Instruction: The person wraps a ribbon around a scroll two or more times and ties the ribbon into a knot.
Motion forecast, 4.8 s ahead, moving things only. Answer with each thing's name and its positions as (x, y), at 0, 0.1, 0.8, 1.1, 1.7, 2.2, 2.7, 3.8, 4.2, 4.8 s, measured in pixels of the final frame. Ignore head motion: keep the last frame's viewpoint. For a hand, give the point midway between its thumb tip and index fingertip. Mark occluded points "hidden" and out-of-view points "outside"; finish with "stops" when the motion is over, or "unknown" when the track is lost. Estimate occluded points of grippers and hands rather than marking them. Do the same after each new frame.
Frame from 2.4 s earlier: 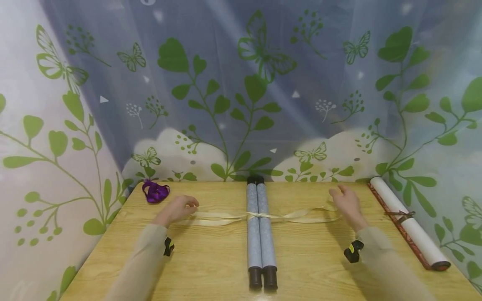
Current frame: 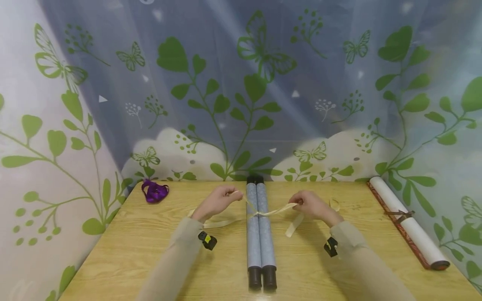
left hand: (242, 195) (244, 194) (255, 187) (255, 187) (257, 189) (258, 191) (258, 190) (256, 185) (255, 183) (247, 189)
right hand: (289, 203) (291, 200) (298, 167) (298, 171) (292, 210) (284, 216) (273, 187) (256, 182) stops

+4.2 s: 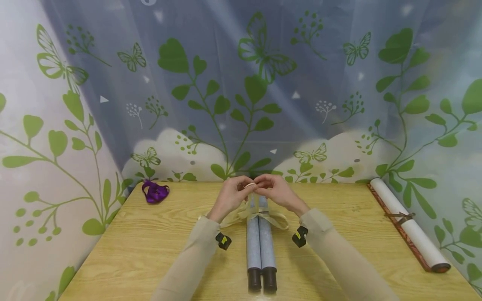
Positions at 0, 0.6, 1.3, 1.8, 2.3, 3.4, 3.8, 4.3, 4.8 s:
left hand: (256, 184) (247, 190) (246, 205) (246, 206) (236, 192) (263, 196) (264, 205) (253, 191) (251, 181)

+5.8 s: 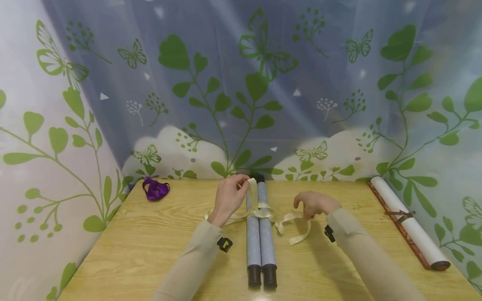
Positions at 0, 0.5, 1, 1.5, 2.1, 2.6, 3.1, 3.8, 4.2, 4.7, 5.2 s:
left hand: (249, 179) (250, 179) (252, 178) (252, 177) (252, 176) (251, 177) (252, 177) (251, 178) (251, 178) (250, 183) (237, 187)
right hand: (296, 208) (279, 205) (260, 212) (269, 208) (271, 214) (260, 210) (265, 203) (263, 203) (264, 205) (269, 199) (272, 202)

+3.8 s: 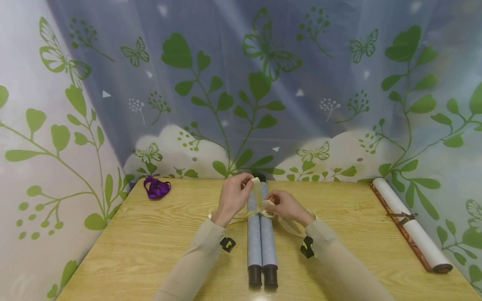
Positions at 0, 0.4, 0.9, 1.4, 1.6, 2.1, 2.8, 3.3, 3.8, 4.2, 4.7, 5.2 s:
left hand: (253, 178) (253, 178) (251, 183) (239, 187) (235, 189) (227, 195) (219, 199) (215, 201) (213, 203) (213, 202) (220, 183) (230, 192)
right hand: (264, 203) (265, 205) (270, 199) (274, 202) (278, 201) (288, 201) (297, 201) (300, 203) (302, 205) (302, 205) (303, 193) (307, 200)

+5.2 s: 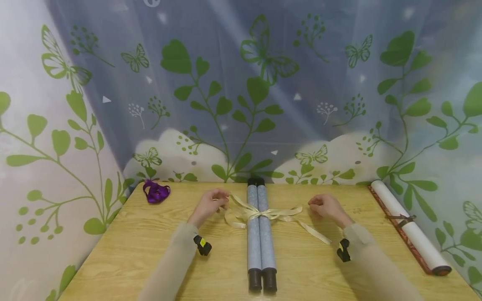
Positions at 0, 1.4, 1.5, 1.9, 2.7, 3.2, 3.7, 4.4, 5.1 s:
blue-grey double-roll scroll: (259, 232) (259, 232) (259, 232) (260, 231) (273, 231) (297, 232) (318, 233) (343, 232) (364, 232)
cream satin ribbon: (261, 214) (258, 214) (258, 214) (258, 213) (266, 213) (287, 214) (307, 215) (330, 215) (351, 214)
left hand: (229, 195) (205, 221) (202, 219) (202, 215) (214, 212) (213, 216) (215, 218) (218, 220) (210, 221)
right hand: (306, 203) (262, 221) (260, 222) (256, 211) (269, 213) (291, 215) (310, 216) (333, 216) (352, 216)

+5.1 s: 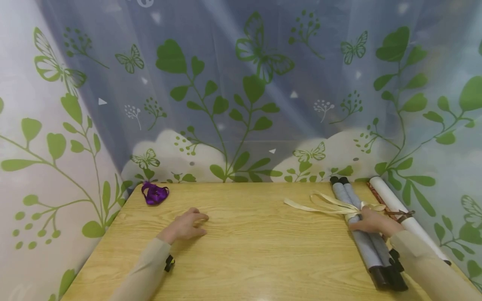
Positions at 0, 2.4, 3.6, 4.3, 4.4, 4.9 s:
blue-grey double-roll scroll: (363, 229) hidden (386, 228) stops
cream satin ribbon: (349, 211) hidden (370, 209) stops
purple satin ribbon: (154, 195) (154, 191) (160, 193) (177, 197) (180, 200) (210, 216)
left hand: (209, 221) (174, 202) (180, 213) (205, 200) (210, 198) (229, 193)

